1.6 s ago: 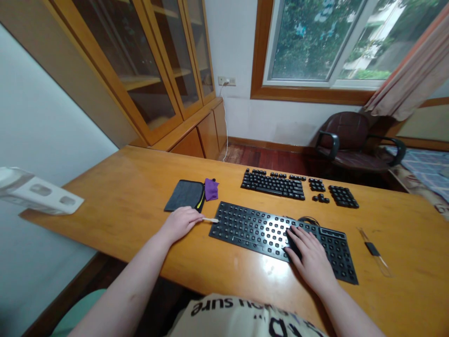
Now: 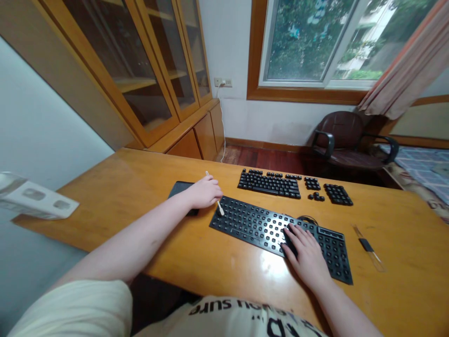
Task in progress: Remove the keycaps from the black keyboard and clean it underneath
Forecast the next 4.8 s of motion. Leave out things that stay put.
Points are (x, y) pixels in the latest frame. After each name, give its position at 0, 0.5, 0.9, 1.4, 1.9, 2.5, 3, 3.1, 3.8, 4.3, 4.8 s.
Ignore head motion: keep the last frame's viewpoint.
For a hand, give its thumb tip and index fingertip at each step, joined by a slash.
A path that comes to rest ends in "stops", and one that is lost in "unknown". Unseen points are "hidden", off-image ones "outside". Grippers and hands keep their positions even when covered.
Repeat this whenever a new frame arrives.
cream toothbrush: (215, 195) (220, 186) (225, 195) (225, 195) (224, 196) (226, 207) (226, 199) (226, 207) (225, 202) (218, 189) (226, 212)
left hand: (220, 199)/(215, 201) (224, 193)/(221, 196) (226, 200)/(224, 201) (226, 200)/(223, 200) (227, 200)/(224, 201) (230, 212)/(227, 212) (229, 203)/(225, 204) (230, 213)/(226, 212) (228, 206)/(225, 206) (221, 191)/(218, 192) (230, 218)/(226, 217)

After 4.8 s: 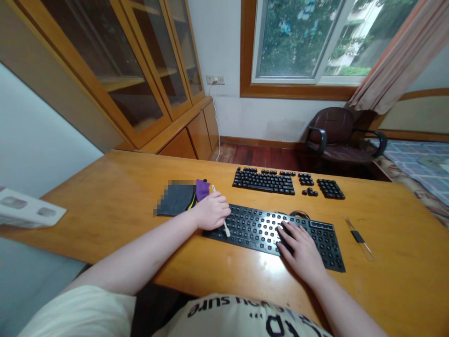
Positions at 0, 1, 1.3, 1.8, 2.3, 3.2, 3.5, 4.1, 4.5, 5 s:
cream toothbrush: (221, 212) (222, 204) (219, 192) (214, 187) (227, 211) (222, 189) (226, 203) (235, 212) (228, 190) (229, 192)
left hand: (225, 217)/(221, 217) (224, 210)/(222, 209) (223, 198)/(220, 198) (218, 189)/(215, 189) (230, 217)/(227, 217) (228, 198)/(226, 199) (229, 208)/(227, 208) (239, 220)/(236, 219) (233, 200)/(231, 200) (234, 200)/(231, 200)

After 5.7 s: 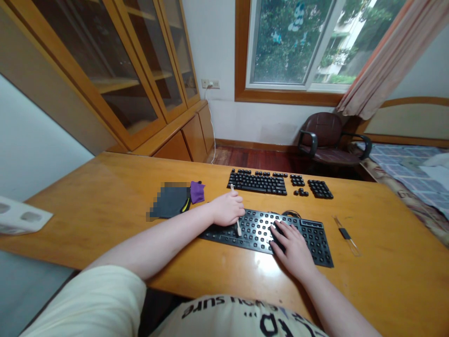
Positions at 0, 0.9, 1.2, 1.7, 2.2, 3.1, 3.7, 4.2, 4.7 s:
cream toothbrush: (236, 210) (229, 195) (232, 205) (228, 195) (243, 217) (233, 194) (240, 206) (241, 206) (238, 201)
left hand: (239, 217)/(237, 217) (233, 203)/(231, 203) (235, 211)/(232, 211) (233, 202)/(231, 202) (246, 225)/(243, 223) (237, 203)/(235, 202) (244, 212)/(241, 211) (244, 213)/(242, 212) (242, 209)/(240, 208)

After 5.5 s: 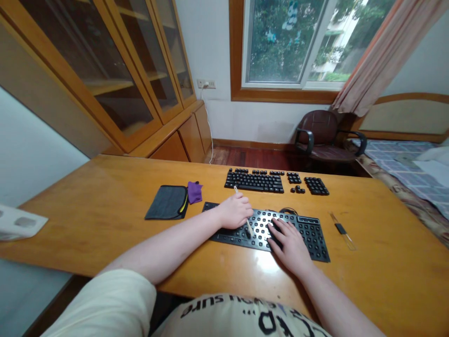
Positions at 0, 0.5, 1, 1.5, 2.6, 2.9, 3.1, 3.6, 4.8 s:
cream toothbrush: (243, 211) (245, 207) (236, 198) (238, 196) (245, 204) (247, 203) (240, 194) (255, 214) (244, 197)
left hand: (248, 218)/(246, 217) (247, 214)/(245, 212) (241, 205)/(239, 204) (245, 203)/(242, 202) (250, 210)/(247, 209) (250, 207)/(247, 206) (245, 201)/(243, 201) (260, 220)/(258, 218) (250, 202)/(248, 202)

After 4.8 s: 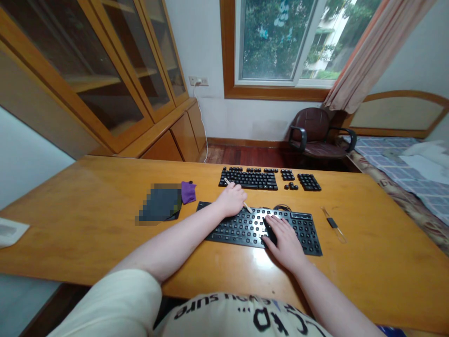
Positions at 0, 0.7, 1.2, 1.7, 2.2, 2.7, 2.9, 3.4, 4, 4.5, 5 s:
cream toothbrush: (239, 196) (244, 228) (254, 209) (246, 204) (257, 205) (270, 207) (278, 206) (280, 226) (276, 225) (289, 233) (304, 231)
left hand: (244, 200)/(242, 200) (241, 221)/(246, 227) (235, 251)/(247, 236) (233, 259)/(246, 245) (234, 257)/(246, 245) (233, 256)/(246, 245) (233, 256)/(246, 245) (234, 254)/(245, 245) stops
right hand: (265, 236)/(264, 218) (250, 247)/(246, 238) (264, 219)/(255, 210) (258, 207)/(248, 202) (268, 210)/(259, 206) (281, 212)/(273, 210) (287, 213)/(279, 211) (296, 230)/(288, 228) (292, 227)/(285, 226) (310, 234)/(302, 233) (321, 234)/(315, 234)

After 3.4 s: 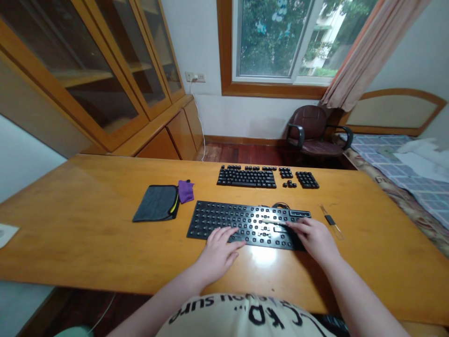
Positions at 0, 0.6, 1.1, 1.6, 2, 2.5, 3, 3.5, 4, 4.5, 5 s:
cream toothbrush: (279, 224) (275, 223) (288, 230) (303, 229) (311, 227) (322, 231) (331, 232) (341, 232) (348, 255) (346, 252) (338, 251)
right hand: (294, 228)/(286, 226) (291, 225)/(284, 224) (308, 232)/(301, 231) (319, 232)/(313, 232) (334, 231)/(326, 229) (339, 235)/(332, 235) unknown

